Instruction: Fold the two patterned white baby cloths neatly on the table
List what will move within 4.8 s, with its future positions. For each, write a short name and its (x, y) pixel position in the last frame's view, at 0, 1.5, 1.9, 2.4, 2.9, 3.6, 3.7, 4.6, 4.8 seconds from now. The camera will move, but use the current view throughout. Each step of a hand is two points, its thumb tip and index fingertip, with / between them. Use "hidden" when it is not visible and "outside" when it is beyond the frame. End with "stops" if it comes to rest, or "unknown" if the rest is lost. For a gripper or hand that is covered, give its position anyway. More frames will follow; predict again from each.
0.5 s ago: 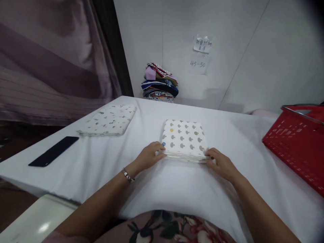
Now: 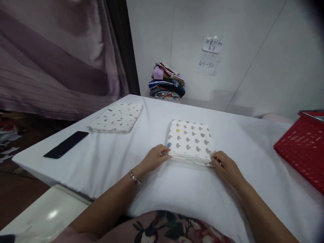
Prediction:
right hand: (213, 158)/(214, 163) (213, 159)/(212, 161) (213, 158)/(210, 158) (183, 154)/(181, 156) (185, 153)/(183, 157) (182, 156)/(181, 157) (183, 155)/(181, 157) (183, 154)/(181, 155) (185, 153)/(181, 155)

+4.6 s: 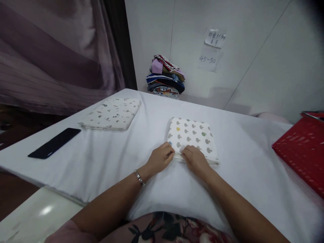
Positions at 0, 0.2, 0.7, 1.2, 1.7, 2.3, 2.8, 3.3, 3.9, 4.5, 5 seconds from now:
left hand: (173, 153)/(174, 156) (174, 155)/(176, 153) (173, 155)/(175, 156) (173, 155)/(174, 157) (174, 158)/(175, 155) (174, 155)/(174, 154) (172, 157)/(174, 154) (171, 154)/(173, 152) (169, 157)/(168, 151) stops

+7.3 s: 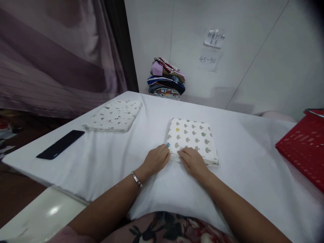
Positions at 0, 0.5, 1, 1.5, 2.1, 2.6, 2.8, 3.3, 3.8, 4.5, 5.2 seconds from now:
left hand: (168, 154)/(168, 156) (171, 154)/(172, 152) (171, 154)/(171, 155) (172, 155)/(176, 154) (173, 154)/(177, 153) (173, 155)/(177, 153) (174, 156)/(177, 155) (174, 156)/(177, 155) (173, 155)/(176, 157) (170, 152)/(173, 155) (183, 135)/(179, 127)
right hand: (182, 157)/(177, 153) (182, 156)/(177, 152) (181, 156)/(176, 153) (194, 159)/(188, 156) (218, 164)/(214, 156) (220, 160)/(214, 153) (221, 159)/(216, 153) (219, 162)/(215, 154) (209, 158)/(207, 141) (201, 146)/(204, 136) (202, 146)/(204, 136)

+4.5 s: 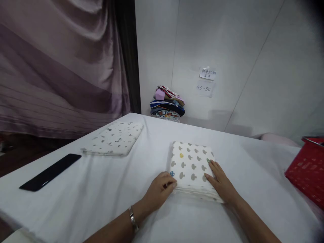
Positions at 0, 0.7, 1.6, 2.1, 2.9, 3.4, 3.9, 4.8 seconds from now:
white baby cloth with gray mushroom print: (194, 168) (193, 167) (191, 168) (192, 168) (192, 167) (193, 166) (194, 157) (194, 157)
left hand: (173, 183)/(176, 187) (185, 161)/(181, 151) (186, 155)/(184, 151) (187, 148)/(186, 150) (190, 154)/(187, 146) (179, 147)/(172, 143) (181, 143)/(176, 138) (174, 158)/(176, 157)
right hand: (206, 174)/(208, 162) (207, 175)/(208, 162) (195, 157)/(198, 149) (196, 156)/(198, 148) (196, 156)/(197, 148) (212, 160)/(216, 153) (210, 155)/(212, 148) (204, 173)/(202, 164)

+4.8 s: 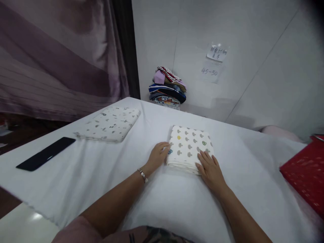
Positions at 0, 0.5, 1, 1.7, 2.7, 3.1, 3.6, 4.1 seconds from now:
white baby cloth with gray mushroom print: (189, 148) (190, 149) (190, 148) (190, 149) (190, 149) (190, 150) (189, 151) (196, 157)
left hand: (169, 148)/(171, 147) (171, 167)/(169, 160) (169, 164)/(168, 163) (166, 165)/(167, 164) (181, 147)/(179, 139) (181, 146)/(180, 139) (177, 130)/(172, 128) (175, 142)/(169, 141)
right hand: (198, 164)/(197, 154) (198, 165)/(198, 155) (198, 165)/(198, 156) (196, 165)/(196, 156) (188, 158)/(186, 147) (197, 144)/(199, 137) (206, 154)/(212, 147) (212, 145)/(211, 137)

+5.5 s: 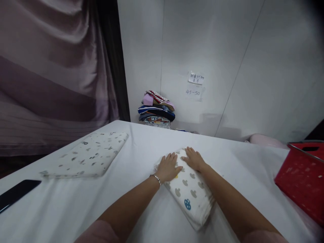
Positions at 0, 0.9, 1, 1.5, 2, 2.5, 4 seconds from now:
white baby cloth with gray mushroom print: (186, 183) (190, 178) (189, 177) (187, 179) (186, 175) stops
left hand: (182, 167)/(178, 156) (174, 160)/(169, 156) (172, 161)/(166, 158) (173, 161)/(170, 156) (193, 200)/(191, 201) (192, 196)/(189, 203) (195, 200)/(191, 202)

